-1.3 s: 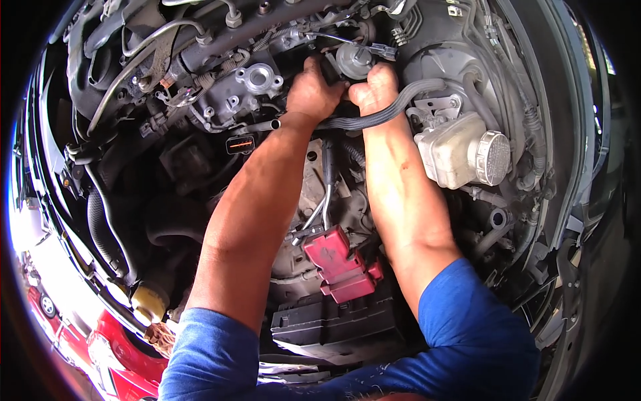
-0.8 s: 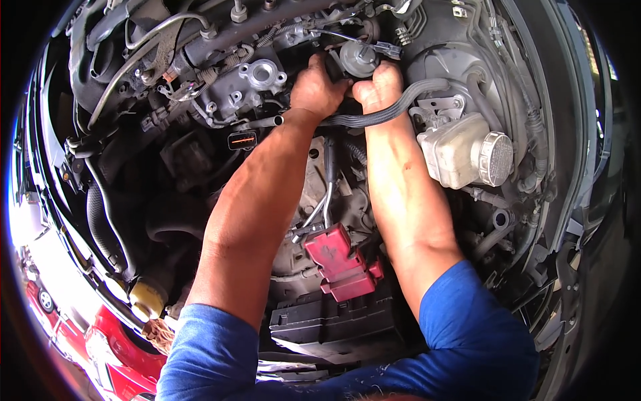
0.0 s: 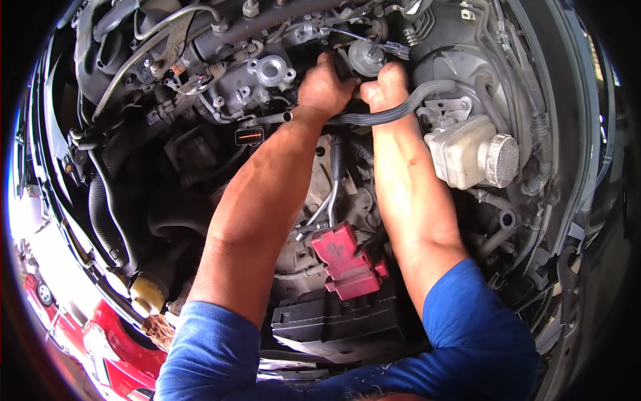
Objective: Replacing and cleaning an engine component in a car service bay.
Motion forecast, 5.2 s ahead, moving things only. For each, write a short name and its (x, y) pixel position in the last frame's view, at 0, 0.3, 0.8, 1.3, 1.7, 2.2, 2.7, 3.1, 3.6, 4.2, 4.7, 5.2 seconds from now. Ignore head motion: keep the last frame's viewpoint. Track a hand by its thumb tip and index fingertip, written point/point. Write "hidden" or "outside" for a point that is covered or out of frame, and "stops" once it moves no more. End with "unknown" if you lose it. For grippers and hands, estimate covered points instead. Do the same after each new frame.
right hand: (389, 55)/(371, 42) (391, 56)/(375, 45) (382, 55)/(370, 43) (388, 54)/(371, 45) (387, 54)/(370, 40) (359, 73)/(345, 70) (363, 68)/(348, 70) (361, 70)/(346, 70) (354, 68)/(352, 66) (356, 67)/(348, 73) (353, 68)/(351, 69) (350, 71)/(354, 71)

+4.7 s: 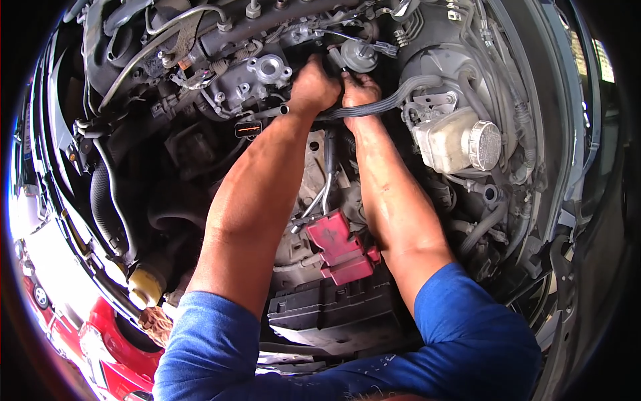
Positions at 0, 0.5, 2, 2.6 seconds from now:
left hand: (336, 77)/(317, 57) (338, 77)/(319, 57) (177, 308)/(161, 295) (188, 297)/(171, 282)

